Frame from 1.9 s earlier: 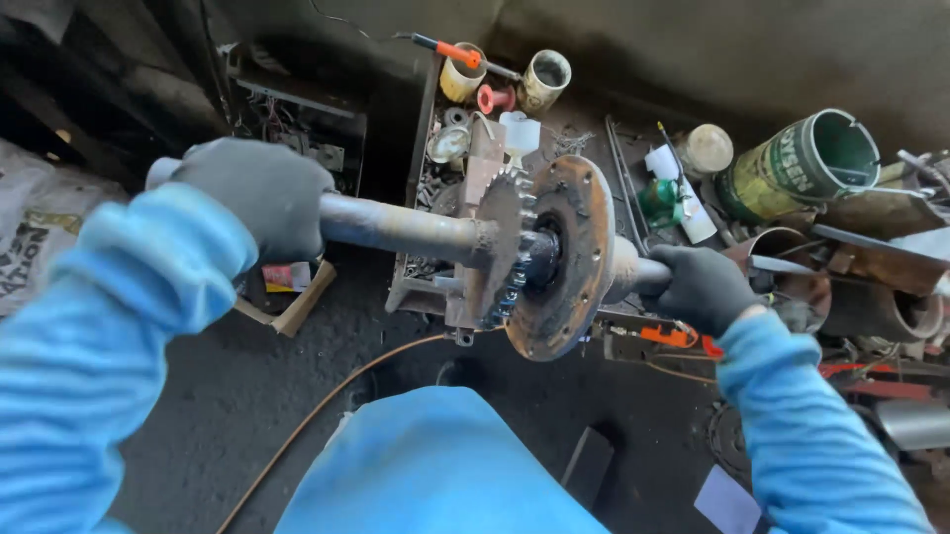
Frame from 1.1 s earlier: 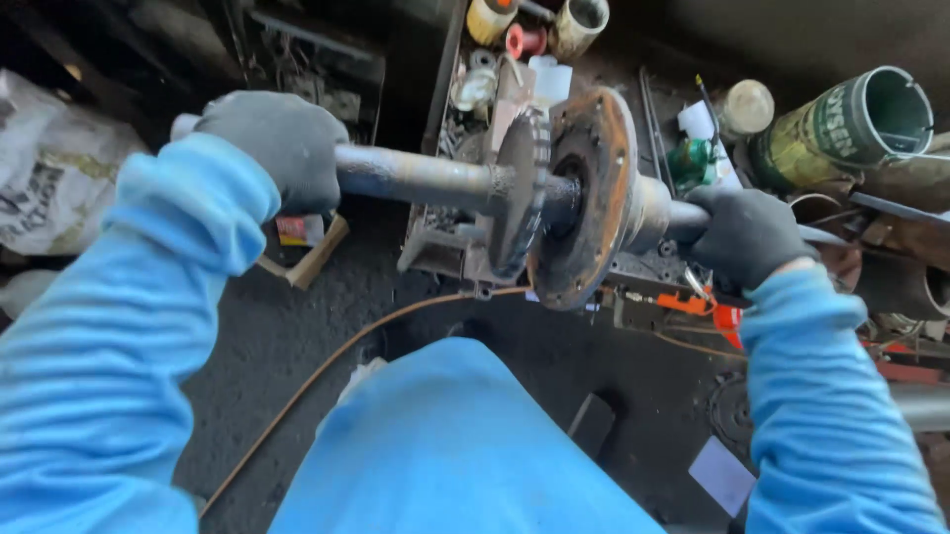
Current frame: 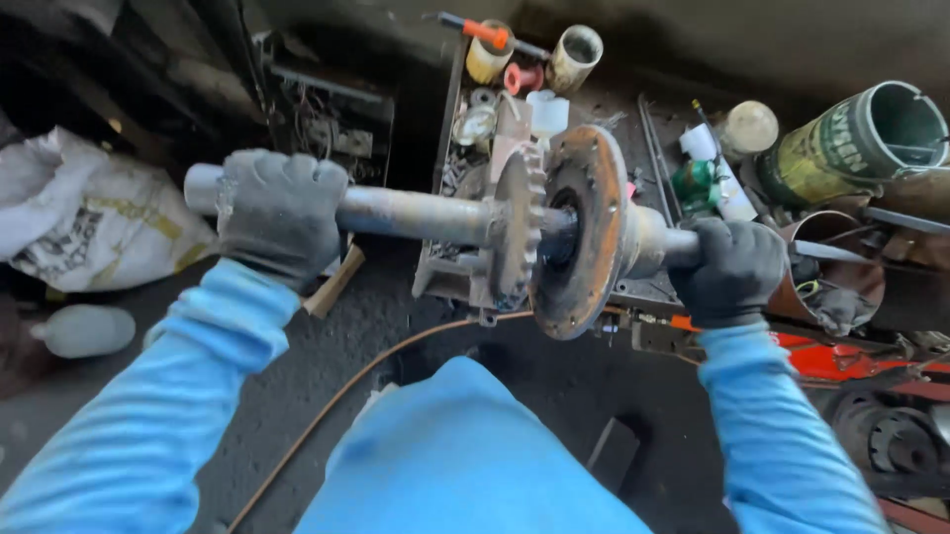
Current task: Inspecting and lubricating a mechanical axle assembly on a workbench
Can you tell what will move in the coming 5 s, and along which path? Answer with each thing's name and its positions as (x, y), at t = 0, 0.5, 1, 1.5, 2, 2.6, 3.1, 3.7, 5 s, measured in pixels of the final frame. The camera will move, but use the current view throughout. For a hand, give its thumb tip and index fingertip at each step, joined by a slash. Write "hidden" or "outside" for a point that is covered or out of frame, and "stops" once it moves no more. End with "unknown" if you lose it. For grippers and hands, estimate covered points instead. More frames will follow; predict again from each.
metal axle with sprocket and flange hub: (546, 228) (551, 222) (564, 231) (565, 229) (560, 227) (563, 234) (552, 216) (572, 222) (595, 230)
left hand: (337, 197)/(338, 182) (332, 194)/(328, 176) (339, 239)/(333, 220) (328, 239)/(333, 225) (327, 257)/(327, 237) (341, 192)/(343, 179) (341, 191)/(339, 174) (338, 242)/(332, 221) (375, 275)/(355, 230)
right hand: (677, 236)/(694, 230) (681, 239)/(696, 225) (682, 269)/(680, 231) (690, 273)/(684, 243) (691, 258)/(692, 233) (687, 233)/(702, 224) (703, 229)/(717, 228) (696, 254)/(711, 226) (684, 237)/(692, 219)

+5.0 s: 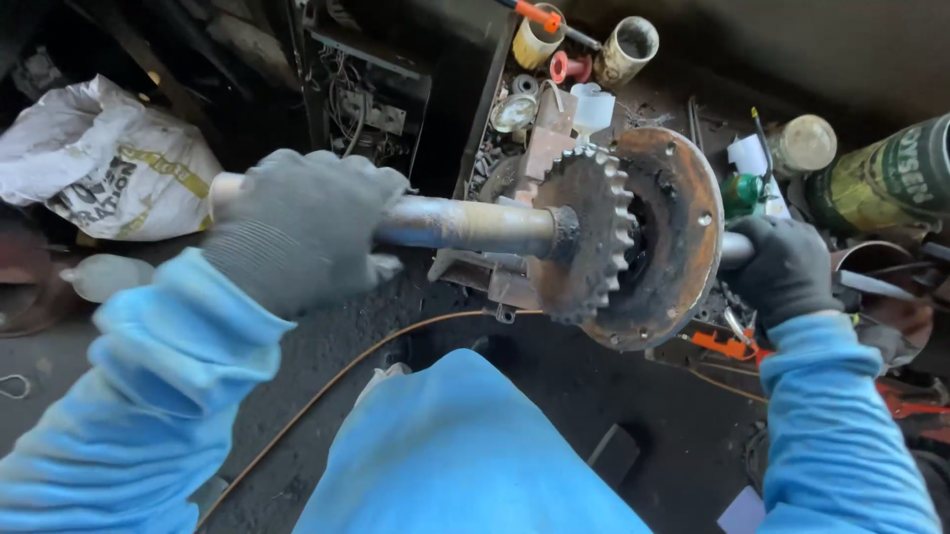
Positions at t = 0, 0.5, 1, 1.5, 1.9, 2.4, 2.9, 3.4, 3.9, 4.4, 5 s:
metal axle with sprocket and flange hub: (623, 239) (580, 240) (507, 255) (564, 248) (568, 244) (517, 231) (455, 217) (476, 237) (544, 252) (563, 224) (564, 223)
green pump oil can: (742, 194) (742, 194) (742, 194) (742, 194) (742, 194) (742, 194) (742, 194) (742, 194) (823, 315) (536, 449) (532, 379)
left hand: (387, 263)/(371, 214) (278, 255)/(275, 236) (256, 278)/(260, 246) (287, 289)/(274, 268) (300, 291)/(289, 262) (312, 261)/(297, 240) (460, 217)/(444, 196) (466, 211)/(448, 182) (381, 253)/(365, 211) (317, 247)/(331, 204) (312, 249)/(349, 205)
right hand: (717, 254)/(727, 236) (721, 225)/(747, 205) (685, 352)/(720, 338) (804, 235)/(773, 225) (770, 212)/(744, 202) (757, 208)/(719, 199) (673, 305)/(697, 293) (711, 209)/(721, 217) (809, 368)/(797, 361) outside/(454, 509) (473, 468)/(471, 427)

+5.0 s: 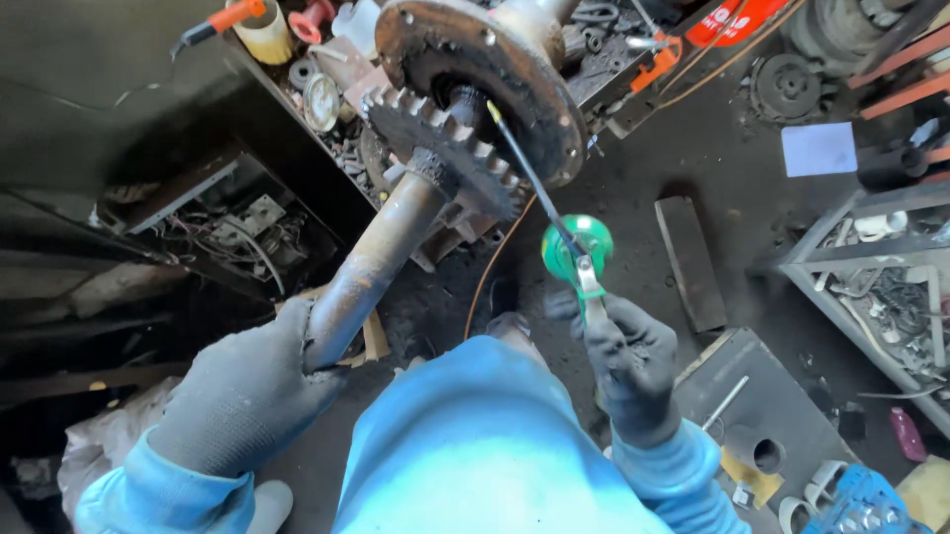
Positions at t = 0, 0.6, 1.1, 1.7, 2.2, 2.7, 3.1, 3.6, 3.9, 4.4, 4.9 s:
green pump oil can: (577, 249) (563, 248) (559, 250) (561, 251) (545, 259) (542, 260) (561, 277) (542, 273) (533, 281) (551, 284) (570, 231)
left hand: (339, 369)/(320, 312) (343, 375)/(317, 328) (342, 377)/(311, 336) (340, 385)/(301, 347) (339, 388)/(306, 339) (341, 388)/(297, 347) (337, 388)/(311, 328) (335, 382)/(310, 332) (336, 384)/(308, 336) (336, 386)/(304, 339) (342, 384)/(316, 333)
right hand: (618, 348)/(582, 325) (580, 323)/(557, 319) (598, 327)/(568, 334) (586, 338)/(559, 334) (563, 326)/(541, 340) (569, 331)/(542, 342) (577, 352)/(546, 356) (557, 347)/(527, 347) (563, 337)/(534, 351) (599, 360)/(550, 356) (619, 314)/(582, 328)

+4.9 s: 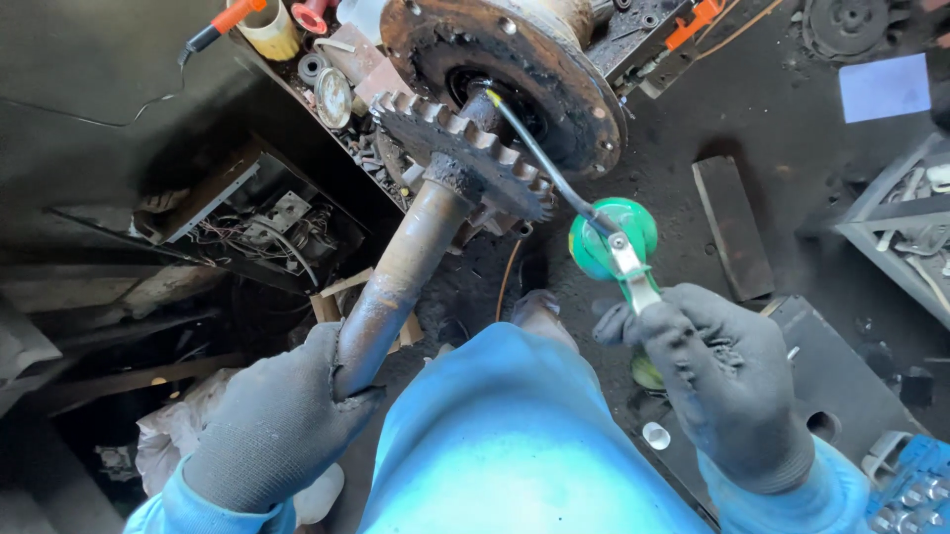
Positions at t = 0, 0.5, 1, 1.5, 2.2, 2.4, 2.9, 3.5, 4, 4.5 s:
metal axle with sprocket and flange hub: (475, 122) (473, 119) (470, 121) (465, 136) (444, 196) (460, 194) (521, 120) (527, 98) (539, 96) (551, 83)
green pump oil can: (613, 239) (616, 210) (601, 219) (634, 252) (583, 15) (581, 3) outside stops
left hand: (379, 397)/(349, 345) (381, 401)/(340, 361) (371, 399)/(342, 346) (366, 404)/(336, 354) (383, 390)/(357, 362) (385, 401)/(359, 375) (405, 382)/(388, 365) (346, 304)/(335, 308) (362, 326)/(359, 314) (357, 322)/(353, 303)
right hand: (671, 323)/(627, 333) (591, 305)/(604, 324) (597, 295)/(591, 316) (755, 301)/(703, 325) (621, 2)/outside (588, 15)/(573, 20) outside outside outside outside

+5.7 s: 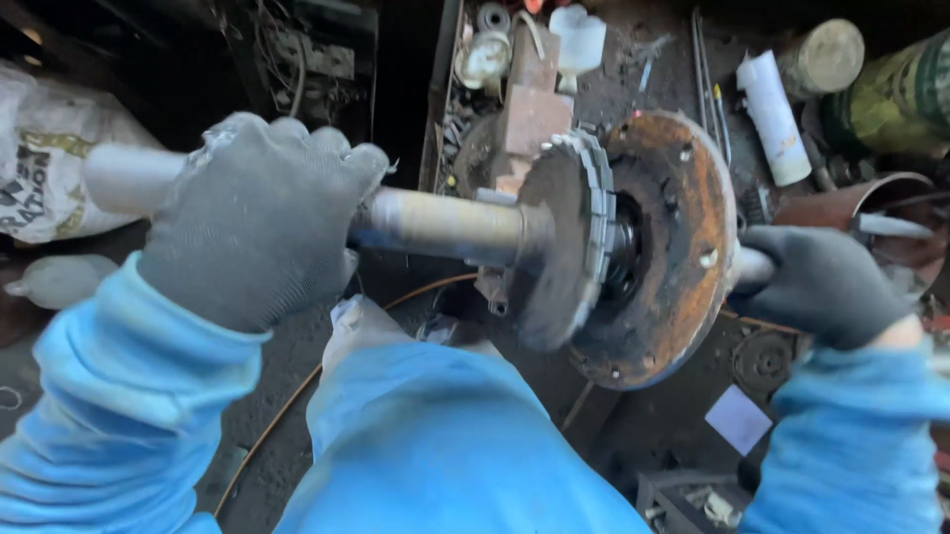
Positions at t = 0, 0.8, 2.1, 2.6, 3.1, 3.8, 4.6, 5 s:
left hand: (336, 224)/(349, 191) (237, 204)/(190, 128) (160, 139)/(168, 138) (143, 136)/(160, 126) (136, 129)/(162, 119) (120, 126)/(145, 115) (147, 132)/(165, 124) (116, 121)/(131, 90)
right hand: (738, 293)/(739, 252) (743, 300)/(734, 235) (729, 264)/(755, 237) (721, 263)/(751, 234) (721, 271)/(742, 242) (701, 277)/(707, 239) (703, 272)/(728, 254) (696, 286)/(713, 246)

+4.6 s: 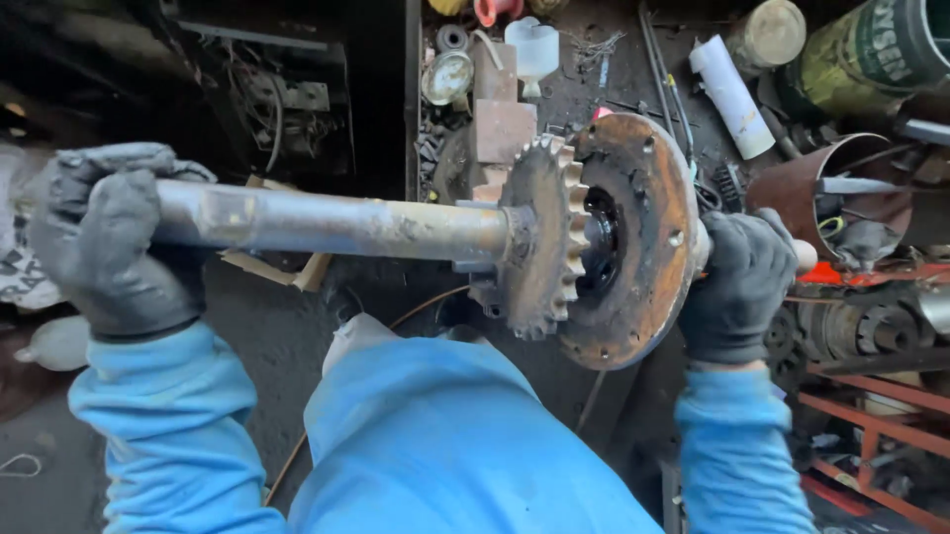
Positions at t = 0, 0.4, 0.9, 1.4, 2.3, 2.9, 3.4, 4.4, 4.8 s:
metal axle with sprocket and flange hub: (585, 239) (587, 244) (582, 220) (604, 229) (577, 243) (586, 246) (590, 240) (590, 236) (558, 237)
left hand: (143, 186)/(158, 177) (114, 180)/(124, 149) (120, 207)/(123, 171) (124, 189)/(148, 166) (147, 204)/(173, 197) (146, 214)/(170, 200) (132, 176)/(156, 171) (118, 201)/(142, 171) (87, 180)/(122, 169)
right hand: (679, 243)/(699, 223) (675, 257)/(685, 217) (671, 261)/(673, 224) (677, 260)/(678, 242) (711, 262)/(709, 202) (686, 261)/(692, 218) (671, 263)/(678, 233) (664, 266)/(664, 231) (673, 230)/(691, 213)

